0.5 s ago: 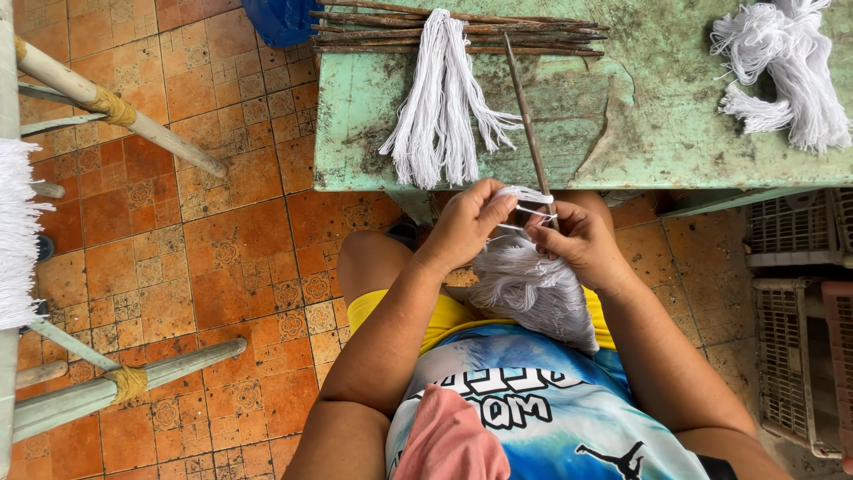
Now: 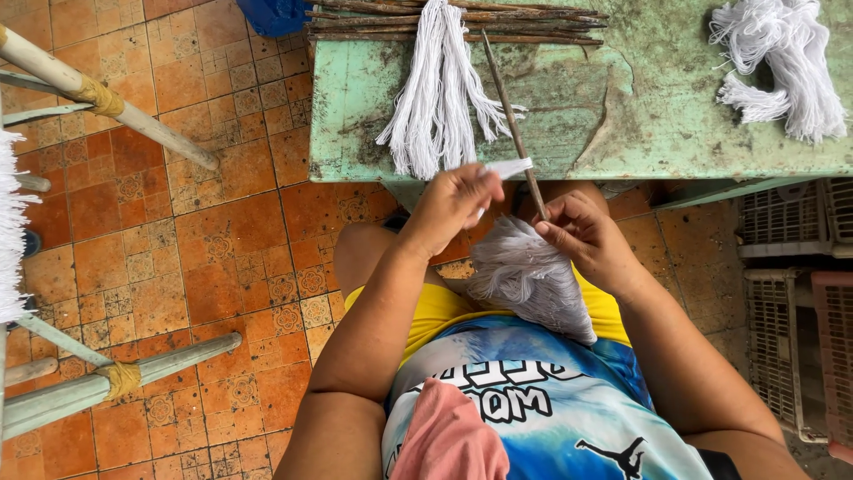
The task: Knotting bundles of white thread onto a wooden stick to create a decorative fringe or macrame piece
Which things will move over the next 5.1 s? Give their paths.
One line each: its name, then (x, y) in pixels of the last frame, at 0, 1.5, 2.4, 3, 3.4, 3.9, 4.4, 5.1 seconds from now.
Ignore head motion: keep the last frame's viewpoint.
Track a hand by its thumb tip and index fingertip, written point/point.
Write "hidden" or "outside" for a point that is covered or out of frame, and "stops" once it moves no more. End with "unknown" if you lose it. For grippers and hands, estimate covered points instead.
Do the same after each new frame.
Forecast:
small bundle of white thread: (504, 168) (531, 210) (520, 181) (519, 199) (523, 198) (530, 195) (517, 179) (517, 184)
left hand: (490, 177)/(498, 196) (531, 228)/(528, 228) (531, 207)/(527, 211) (519, 222)/(513, 224) (523, 222)/(521, 222) (526, 213)/(520, 209) (507, 179)/(508, 186) (504, 188)/(504, 197)
right hand: (539, 227)/(542, 222) (551, 255)/(546, 219) (544, 231)/(540, 215) (553, 241)/(546, 209) (542, 244)/(545, 210) (536, 236)/(546, 206) (539, 232)/(546, 207) (543, 246)/(542, 215)

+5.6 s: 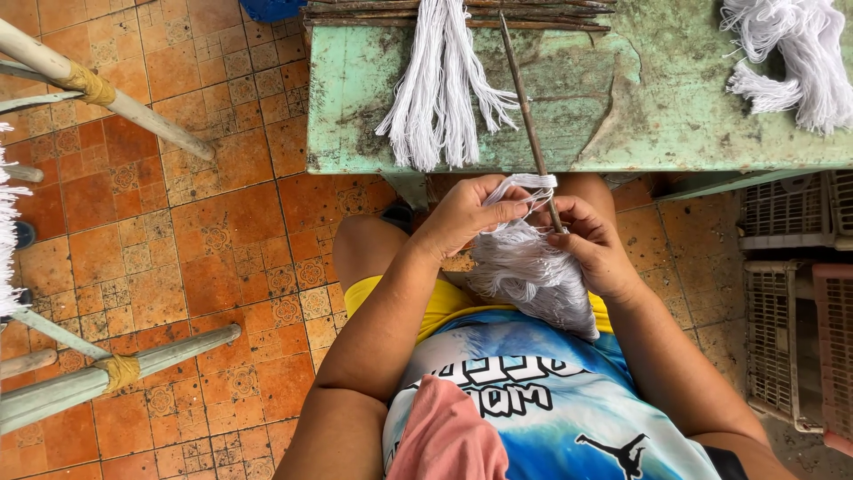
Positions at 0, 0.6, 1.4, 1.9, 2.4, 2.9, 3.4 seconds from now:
small bundle of white thread: (522, 181) (525, 184) (529, 189) (529, 187) (528, 191) (525, 191) (530, 204)
left hand: (526, 208)/(524, 204) (524, 194)/(522, 192) (540, 231)/(533, 217) (528, 198)/(521, 202) (528, 216)/(523, 212) (515, 206)/(517, 207) (538, 229)/(533, 226)
right hand: (548, 239)/(545, 207) (548, 239)/(549, 210) (543, 230)/(545, 202) (543, 225)/(547, 200) (547, 223)/(550, 198) (563, 223)/(551, 198) (554, 242)/(550, 199)

